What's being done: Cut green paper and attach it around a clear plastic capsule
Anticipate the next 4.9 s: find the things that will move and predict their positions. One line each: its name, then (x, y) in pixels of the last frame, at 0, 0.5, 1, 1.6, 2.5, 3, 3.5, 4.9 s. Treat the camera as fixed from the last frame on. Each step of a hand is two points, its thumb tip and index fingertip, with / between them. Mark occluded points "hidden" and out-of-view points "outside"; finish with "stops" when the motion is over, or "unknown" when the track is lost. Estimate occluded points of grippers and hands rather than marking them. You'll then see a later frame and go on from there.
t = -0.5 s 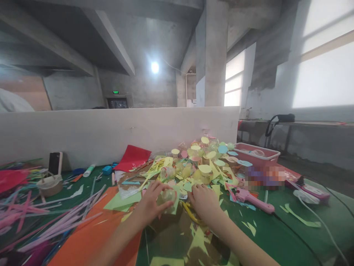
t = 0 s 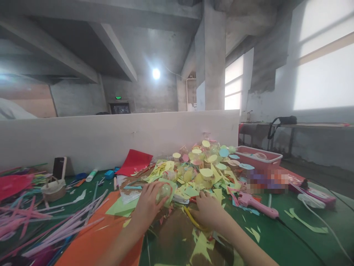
clear plastic capsule: (164, 193) (159, 188) (153, 186) (158, 190) (159, 190) (159, 191) (159, 188) (162, 190)
yellow-handled scissors: (189, 208) (186, 202) (185, 200) (182, 200) (183, 199) (183, 198) (185, 196) (186, 196)
small light green paper piece: (169, 192) (163, 188) (158, 184) (161, 187) (163, 187) (163, 189) (164, 186) (168, 183)
left hand: (166, 195)/(165, 186) (160, 190)/(160, 182) (156, 185)/(151, 182) (164, 190)/(157, 186) (163, 191)/(159, 184) (163, 191)/(159, 184) (162, 189)/(159, 182) (162, 192)/(165, 181)
right hand: (191, 209)/(196, 204) (192, 210)/(193, 198) (178, 206)/(185, 202) (176, 207)/(185, 205) (176, 205)/(185, 205) (175, 202)/(185, 206) (176, 200)/(187, 205) (179, 202)/(189, 205)

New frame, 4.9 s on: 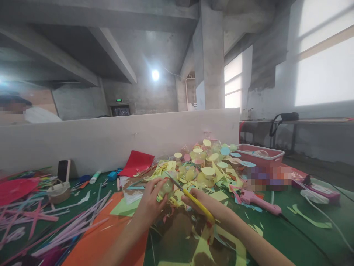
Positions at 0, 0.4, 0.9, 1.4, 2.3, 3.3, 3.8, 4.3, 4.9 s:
left hand: (164, 191)/(167, 180) (163, 192)/(168, 181) (162, 193)/(170, 184) (161, 191)/(169, 183) (158, 193)/(170, 186) (163, 192)/(168, 186) (166, 195)/(174, 190) (164, 193)/(172, 189) (162, 196)/(172, 192)

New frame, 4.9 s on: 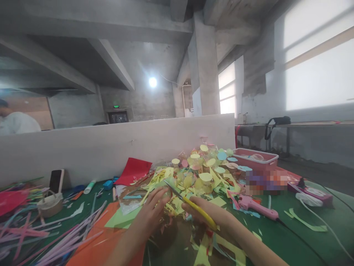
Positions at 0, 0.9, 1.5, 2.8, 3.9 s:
left hand: (160, 204)/(170, 200) (163, 200)/(166, 190) (161, 200)/(167, 190) (160, 201)/(170, 194) (165, 202)/(170, 197)

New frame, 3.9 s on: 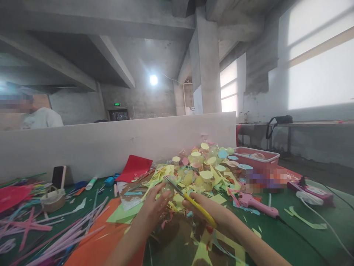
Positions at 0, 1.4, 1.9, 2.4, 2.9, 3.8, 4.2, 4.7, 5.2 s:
small light green paper piece: (171, 186) (172, 187) (172, 184) (168, 187) (167, 191) (166, 193) (168, 192) (169, 193) (170, 196)
left hand: (166, 199)/(170, 193) (164, 198)/(169, 190) (164, 199)/(170, 191) (166, 197)/(165, 186) (166, 197)/(167, 186) (168, 199)/(167, 188) (168, 199)/(167, 189) (169, 201)/(169, 189) (169, 202)/(172, 191)

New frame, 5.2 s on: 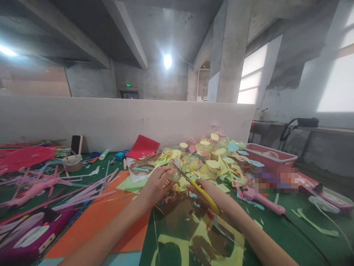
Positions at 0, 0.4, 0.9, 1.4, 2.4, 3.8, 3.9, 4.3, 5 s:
clear plastic capsule: (173, 175) (177, 186) (178, 194) stops
yellow-handled scissors: (195, 185) (196, 194) (194, 196) (205, 201) stops
light green paper sheet: (133, 184) (133, 184) (133, 184) (133, 184) (145, 180) (176, 167) (176, 168) (178, 175) (179, 177)
left hand: (174, 180)/(178, 171) (179, 194)/(182, 183) (180, 199)/(182, 189) (179, 198)/(180, 190) (147, 184)/(147, 183) (166, 162)/(164, 163) (167, 163)/(165, 163) (171, 165)/(169, 166) (174, 167)/(171, 166)
right hand: (185, 187)/(197, 194) (194, 188)/(202, 189) (195, 185)/(197, 186) (191, 193)/(194, 192) (191, 192)/(194, 192) (188, 184)/(180, 178) (187, 186)/(180, 181) (184, 190)/(177, 180) (185, 183)/(177, 179)

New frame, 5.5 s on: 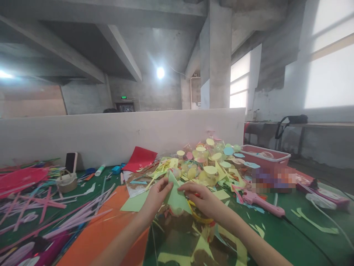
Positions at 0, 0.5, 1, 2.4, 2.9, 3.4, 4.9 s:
light green paper sheet: (178, 197) (182, 203) (182, 197) (182, 188) (183, 191) (184, 190) (184, 186)
left hand: (175, 183)/(175, 183) (182, 189)/(181, 188) (179, 186)/(178, 190) (180, 190)/(179, 192) (181, 191)/(182, 197) (184, 193)/(182, 199) (181, 189)/(178, 196)
right hand: (187, 193)/(176, 192) (187, 196)/(177, 193) (188, 194)/(178, 192) (186, 190)/(189, 195) (185, 188)/(190, 192) (185, 187)/(192, 193) (182, 192)/(189, 198)

